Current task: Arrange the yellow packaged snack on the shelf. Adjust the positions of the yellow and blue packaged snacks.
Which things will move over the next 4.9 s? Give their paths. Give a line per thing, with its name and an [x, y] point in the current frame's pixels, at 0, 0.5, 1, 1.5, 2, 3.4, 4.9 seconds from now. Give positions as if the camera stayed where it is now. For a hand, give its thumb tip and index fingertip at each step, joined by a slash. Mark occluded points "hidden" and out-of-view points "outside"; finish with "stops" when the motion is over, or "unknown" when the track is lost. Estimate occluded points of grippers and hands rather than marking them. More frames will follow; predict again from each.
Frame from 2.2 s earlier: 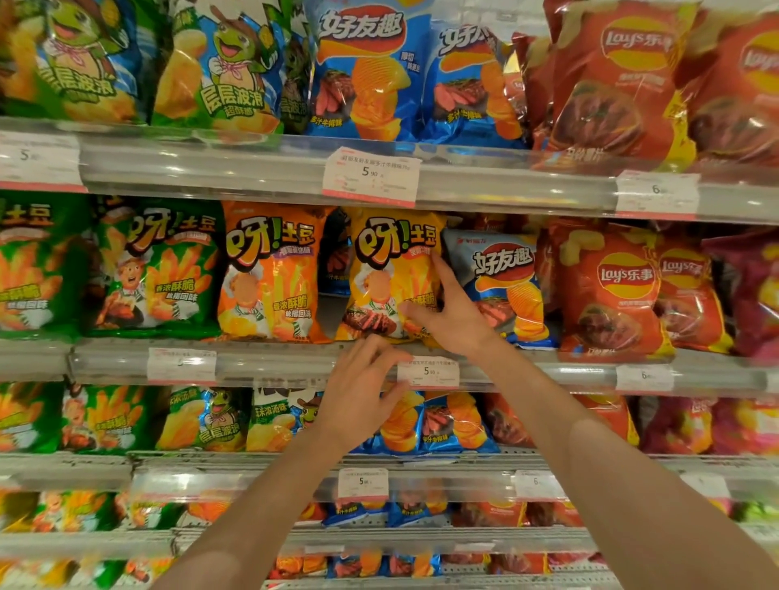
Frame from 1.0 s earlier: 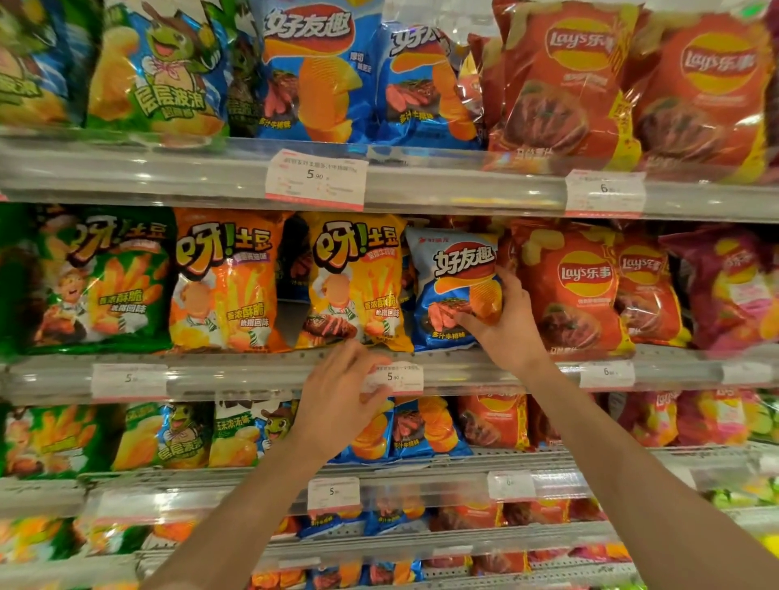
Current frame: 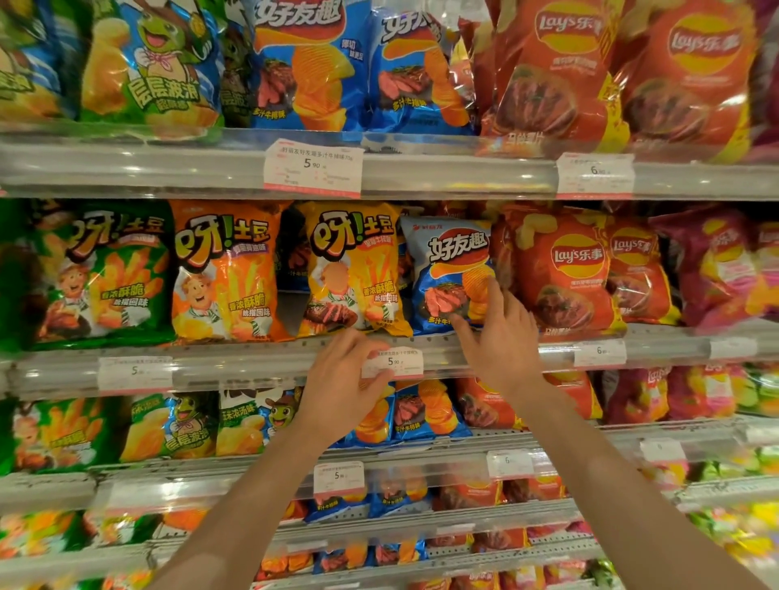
yellow potato-stick snack bag: [353, 268] [353, 268] [349, 269] [352, 263] [395, 291] outside outside
blue steak-flavor chip bag: [449, 274] [465, 269] stops
left hand: [389, 372]/[385, 347] [334, 339]/[335, 311] [331, 283]/[316, 247] [332, 269]/[310, 231] [369, 308]/[350, 262] outside outside
right hand: [453, 316]/[494, 280] [428, 375]/[454, 335] [377, 274]/[402, 264] [380, 250]/[398, 244] [428, 296]/[434, 290] outside outside

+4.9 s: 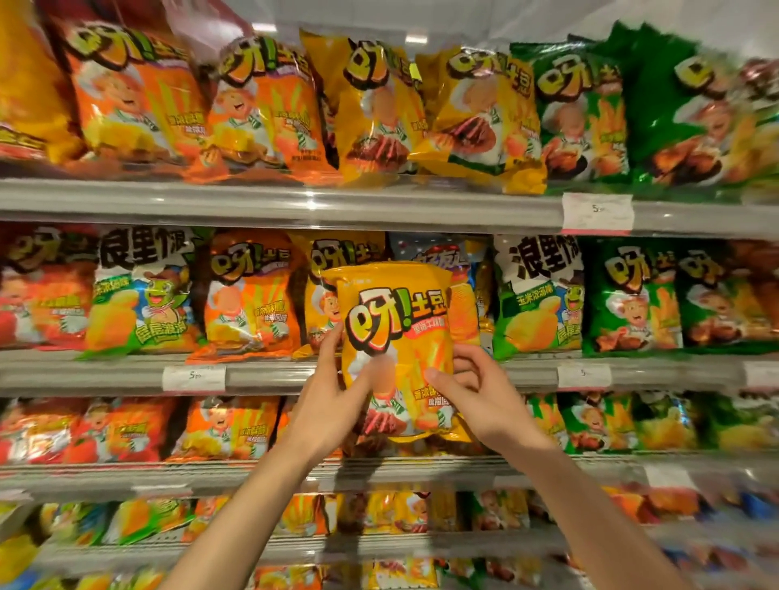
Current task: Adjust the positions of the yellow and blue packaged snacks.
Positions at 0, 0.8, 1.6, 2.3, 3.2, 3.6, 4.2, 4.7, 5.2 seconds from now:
yellow potato-stick snack bag: [396, 350] [347, 331] [409, 312] [449, 291] [432, 292] [432, 292] [432, 292] hidden hidden
blue steak-flavor chip bag: [448, 274] [434, 289] [533, 330] [565, 350] [512, 372] [656, 423] outside outside outside
left hand: [383, 355]/[343, 313] [328, 337]/[286, 300] [397, 310]/[358, 275] [439, 282]/[406, 273] [496, 388]/[470, 340] [639, 435]/[616, 383] outside outside outside
right hand: [426, 370]/[439, 349] [442, 282]/[459, 278] [556, 328]/[572, 313] [594, 352]/[612, 335] [528, 392]/[533, 383] [688, 438]/[687, 445] outside outside outside

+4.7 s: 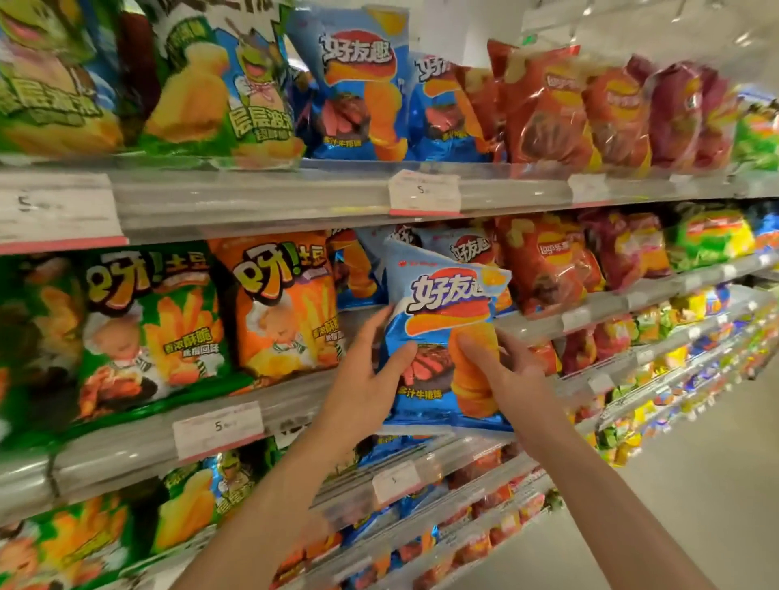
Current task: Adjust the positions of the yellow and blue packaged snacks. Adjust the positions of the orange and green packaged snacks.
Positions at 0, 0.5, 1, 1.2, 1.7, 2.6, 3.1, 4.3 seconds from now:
blue steak-flavor chip bag: [446, 338] [416, 279] [408, 284] [401, 286] stops
left hand: [412, 341]/[397, 304] [431, 287]/[383, 247] [419, 289]/[389, 249] [425, 283]/[408, 247] [416, 282]/[389, 249] [406, 334]/[391, 307] [295, 398]/[286, 359] [264, 318]/[243, 268]
right hand: [468, 338]/[469, 329] [430, 262]/[431, 259] [461, 284]/[470, 255] [462, 280]/[474, 249] [468, 273]/[473, 247] [447, 313]/[437, 289] [398, 391]/[414, 353] [307, 298]/[319, 294]

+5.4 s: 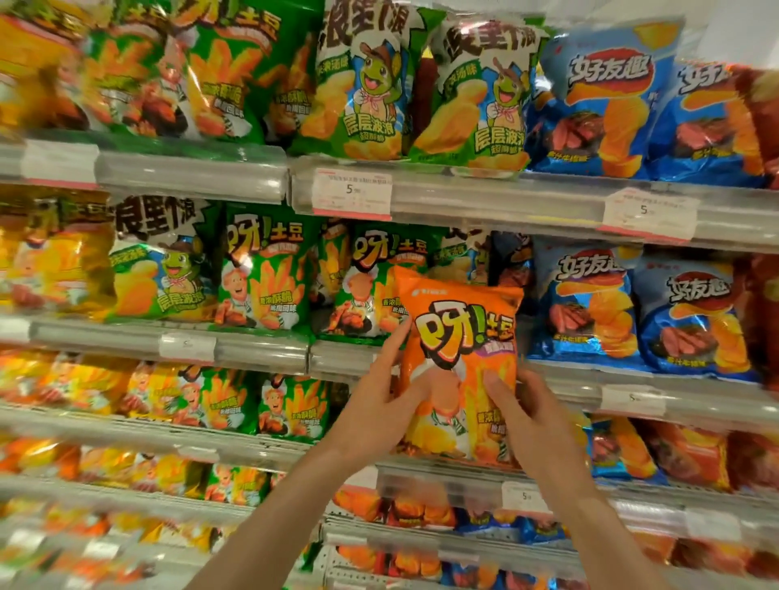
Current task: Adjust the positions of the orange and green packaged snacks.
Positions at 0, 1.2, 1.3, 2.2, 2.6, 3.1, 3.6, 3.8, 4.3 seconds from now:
orange potato-stick snack bag: [460, 369] outside outside outside outside outside outside outside outside
left hand: [430, 372]/[410, 310] outside outside outside outside outside outside unknown
right hand: [490, 375]/[488, 371] outside outside outside outside outside outside outside outside

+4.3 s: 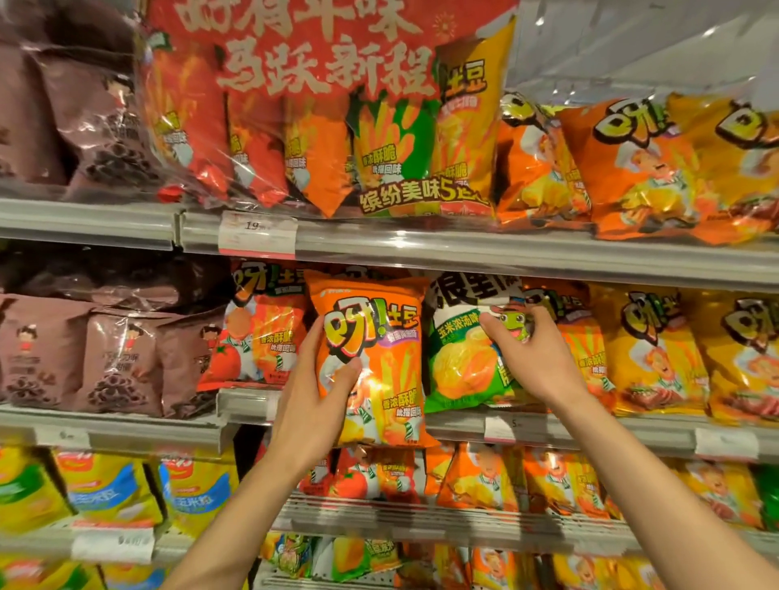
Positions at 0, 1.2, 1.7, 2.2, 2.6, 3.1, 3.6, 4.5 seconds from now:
orange potato-stick snack bag: [371, 359] [440, 332] [424, 318] stops
green and white corn chip bag: [477, 342] [590, 372] [542, 385] [553, 469] outside outside outside outside
left hand: [358, 357]/[324, 310] [458, 330]/[430, 306] [516, 387]/[492, 345] [524, 462]/[514, 420] outside outside outside outside
right hand: [486, 311]/[519, 306] [616, 357]/[653, 344] [566, 370]/[594, 361] [595, 460]/[592, 457] outside outside outside outside

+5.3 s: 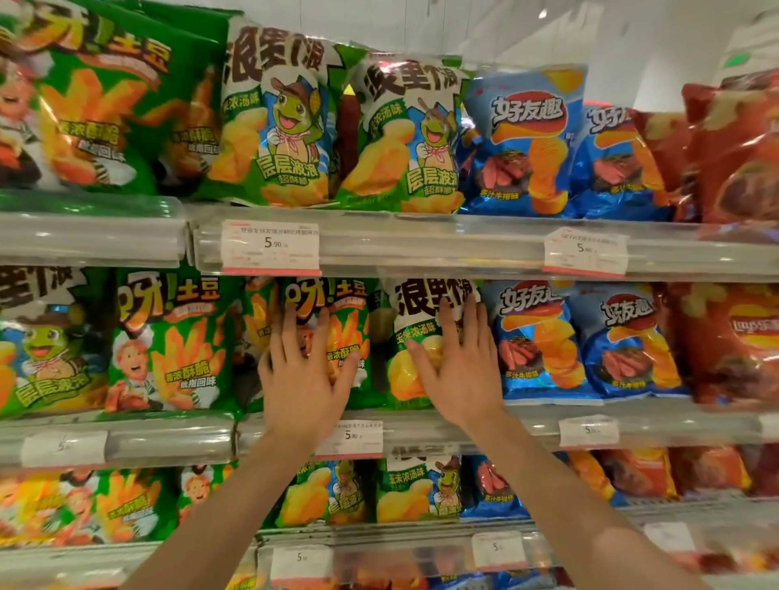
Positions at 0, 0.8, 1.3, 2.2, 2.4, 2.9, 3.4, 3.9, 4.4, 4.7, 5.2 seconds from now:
green potato-stick snack bag: [326, 338] [326, 338] [326, 338] [310, 359] [305, 376] [121, 437] outside outside outside outside outside
green and white corn chip bag: [49, 341] [49, 341] [49, 341] [49, 341] [49, 341] [49, 341] [49, 341] [49, 341] [45, 333] [25, 333] outside
left hand: [354, 351]/[322, 314] [285, 343]/[261, 305] [300, 352]/[291, 311] [286, 406]/[266, 358] [273, 425]/[255, 374] [30, 491]/[46, 418] outside outside outside outside outside
right hand: [414, 340]/[447, 299] [378, 330]/[408, 294] [331, 348]/[361, 317] [331, 393]/[362, 334] [323, 414]/[363, 356] [110, 498]/[152, 442] outside outside outside/[97, 322] outside/[61, 320] outside/[41, 286]

